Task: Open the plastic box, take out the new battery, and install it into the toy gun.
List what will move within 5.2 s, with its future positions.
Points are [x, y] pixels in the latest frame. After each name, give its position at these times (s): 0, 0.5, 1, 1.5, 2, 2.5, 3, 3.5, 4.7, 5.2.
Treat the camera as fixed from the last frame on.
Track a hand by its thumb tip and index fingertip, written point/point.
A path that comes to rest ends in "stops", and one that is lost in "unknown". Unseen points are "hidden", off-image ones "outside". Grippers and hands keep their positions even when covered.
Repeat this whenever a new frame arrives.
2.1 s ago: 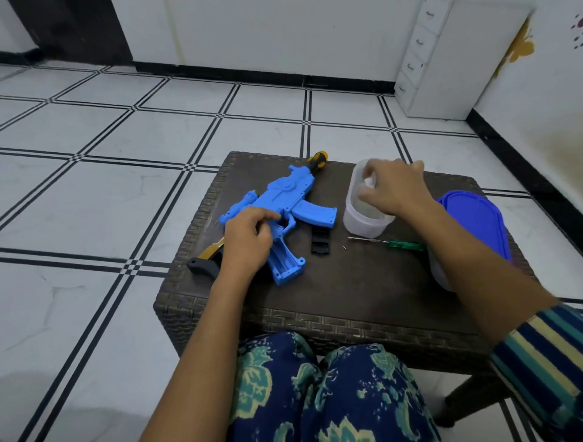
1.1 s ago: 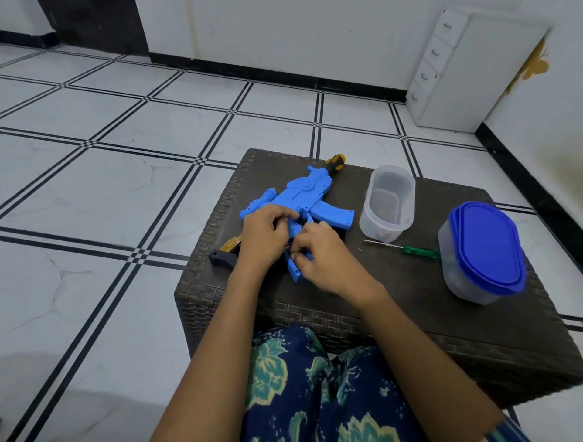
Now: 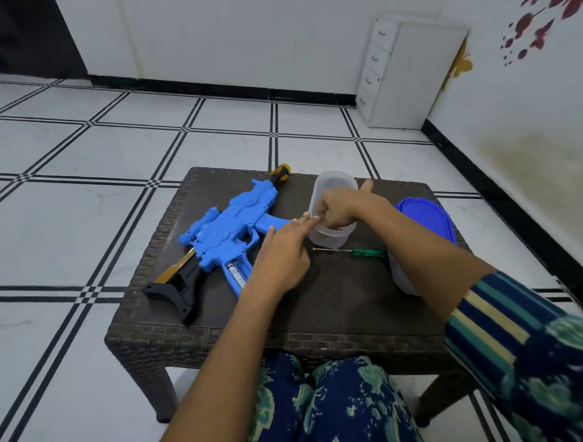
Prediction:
red and black battery: hidden hidden [254, 256] [249, 264] [244, 271] stops
blue oval lid: [427, 226] [427, 226] [427, 226] [427, 226] [427, 226] [427, 226] [427, 226] [424, 223] [340, 198] [338, 200]
left hand: [295, 245]/[317, 212] [293, 247]/[313, 210] [226, 252]/[245, 235] [214, 255]/[241, 237] [214, 255]/[241, 234] [214, 253]/[237, 233] [251, 249]/[264, 233] [333, 242]/[353, 222] [318, 196]/[314, 188] [319, 195]/[310, 210]
right hand: [325, 220]/[323, 223] [335, 224]/[334, 215] [263, 257]/[254, 253] [248, 280]/[248, 279] [246, 285]/[256, 274] [264, 253]/[265, 258] [304, 263]/[302, 265] [380, 243]/[417, 225] [355, 217]/[358, 239] [347, 216]/[347, 226]

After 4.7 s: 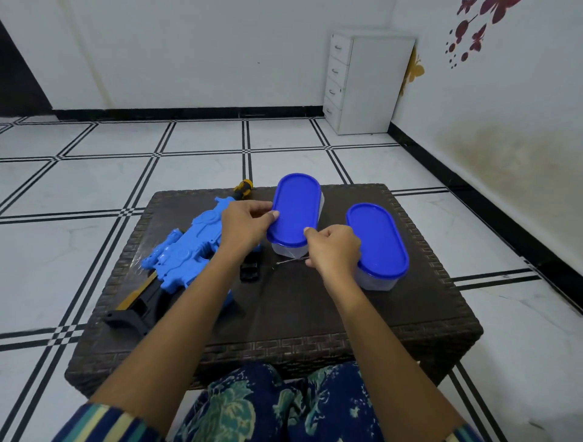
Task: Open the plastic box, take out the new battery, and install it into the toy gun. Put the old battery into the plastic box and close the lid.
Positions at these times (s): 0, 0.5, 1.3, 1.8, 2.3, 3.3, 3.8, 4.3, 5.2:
black battery cover: [251, 267] [251, 267] [251, 267] [251, 267] [251, 267] [251, 267] [251, 267] [232, 274] [227, 270]
left hand: [275, 209]/[271, 201] [277, 208]/[270, 223] [285, 180]/[280, 194] [295, 176]/[285, 193] [293, 176]/[287, 195] [241, 277]/[243, 274] [232, 276]/[240, 273] [204, 264]/[208, 253] [213, 265]/[214, 278]
right hand: [310, 225]/[313, 246] [305, 224]/[306, 234] [321, 188]/[323, 190] [322, 190]/[321, 194] [318, 187]/[317, 181] [289, 281]/[290, 275] [239, 279]/[245, 273] [240, 276]/[233, 270] [235, 269]/[233, 268]

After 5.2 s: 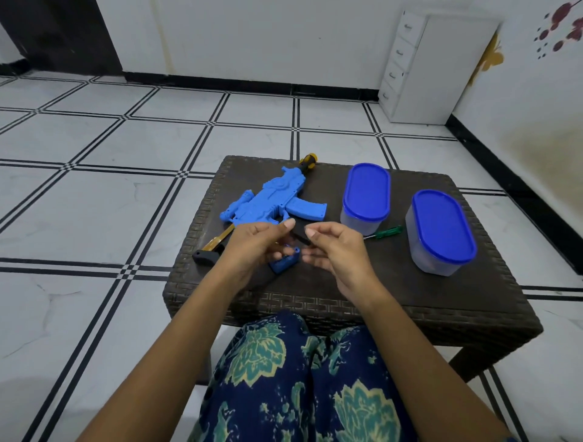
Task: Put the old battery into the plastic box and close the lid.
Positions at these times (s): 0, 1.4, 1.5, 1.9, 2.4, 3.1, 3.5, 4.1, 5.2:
black battery cover: [300, 231] [278, 250] [278, 250] [276, 247] [277, 248] [277, 251] [278, 248] [280, 249] [280, 258]
tiny metal screw: [336, 239] [336, 239] [336, 239] hidden hidden hidden hidden hidden [289, 242]
left hand: [293, 224]/[292, 236] [270, 240]/[266, 227] [270, 239]/[266, 226] [278, 248]/[267, 227] [280, 250]/[266, 226] [280, 248]/[268, 227] [279, 243]/[270, 226] [280, 243]/[269, 225] [287, 248]/[291, 239]
right hand: [308, 232]/[306, 231] [280, 259]/[281, 251] [277, 262]/[279, 248] [291, 260]/[282, 243] [286, 266]/[288, 245] [306, 243]/[313, 236] [339, 228]/[340, 232] [335, 244]/[341, 234] [289, 234]/[313, 220]

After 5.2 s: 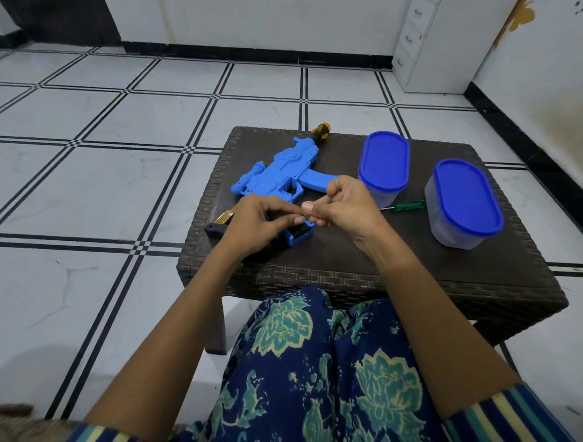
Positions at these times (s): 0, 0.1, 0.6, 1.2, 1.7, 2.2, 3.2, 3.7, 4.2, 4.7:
green-handled screwdriver: [397, 207] [397, 207] [397, 207] [397, 207] [397, 207] [397, 207] [405, 213] [359, 227] [329, 171] [315, 190]
tiny metal screw: [303, 214] [302, 214] [296, 212] [299, 227] [299, 229] [300, 232] hidden hidden hidden hidden
left hand: [302, 221]/[306, 212] [302, 220]/[304, 210] [294, 216]/[294, 214] [299, 240]/[293, 217] [299, 240]/[293, 215] [298, 241]/[294, 217] [302, 233]/[294, 215] [301, 233]/[295, 214] [302, 238]/[295, 216] [302, 238]/[295, 216]
right hand: [304, 206]/[329, 191] [303, 207]/[331, 192] [296, 212]/[300, 216] [304, 224]/[303, 226] [307, 226]/[302, 230] [312, 228]/[297, 217] [365, 216]/[361, 212] [354, 233]/[368, 224] [324, 156]/[321, 156] [313, 171]/[317, 144]

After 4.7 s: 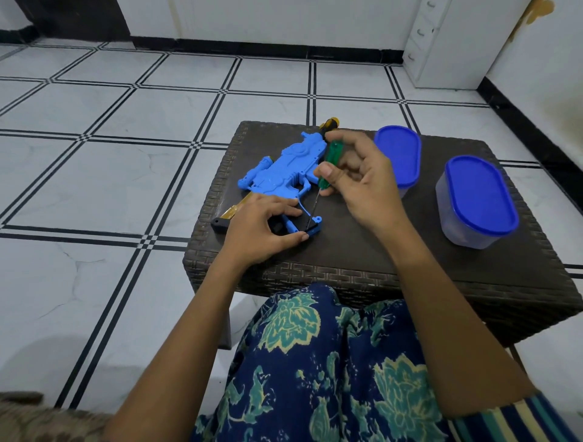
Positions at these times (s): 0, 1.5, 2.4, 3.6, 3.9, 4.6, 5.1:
right hand: [321, 164]/[326, 136] [318, 159]/[306, 134] [297, 159]/[294, 166] [314, 159]/[309, 139] [304, 158]/[306, 144] [303, 167]/[295, 141] [302, 164]/[313, 157]

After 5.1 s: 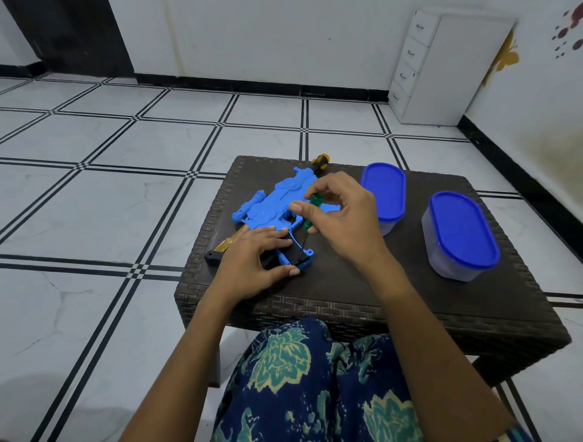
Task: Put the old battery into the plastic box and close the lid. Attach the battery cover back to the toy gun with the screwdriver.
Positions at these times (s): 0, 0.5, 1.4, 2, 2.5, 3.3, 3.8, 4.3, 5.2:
clear plastic box: [382, 208] [382, 208] [382, 208] [382, 208] [382, 208] [382, 208] [382, 208] [379, 207] [381, 232]
blue oval lid: [383, 191] [383, 191] [383, 191] [383, 191] [383, 191] [383, 191] [383, 191] [384, 190] [385, 215]
green-handled screwdriver: [309, 221] [314, 217] [311, 217] [311, 219] [359, 204] [320, 256] [337, 259] [337, 259] hidden
left hand: [299, 270]/[292, 239] [300, 269]/[292, 238] [300, 270]/[291, 239] [299, 270]/[291, 240] [299, 270]/[291, 240] [314, 266]/[309, 241] [317, 250]/[326, 244] [371, 186]/[363, 173] [337, 225]/[328, 237]
right hand: [295, 202]/[304, 195] [294, 207]/[310, 191] [290, 211]/[300, 189] [283, 218]/[300, 204] [349, 180]/[354, 198] [315, 250]/[319, 247] [336, 238]/[335, 244] [394, 196]/[414, 191] [402, 225]/[414, 218]

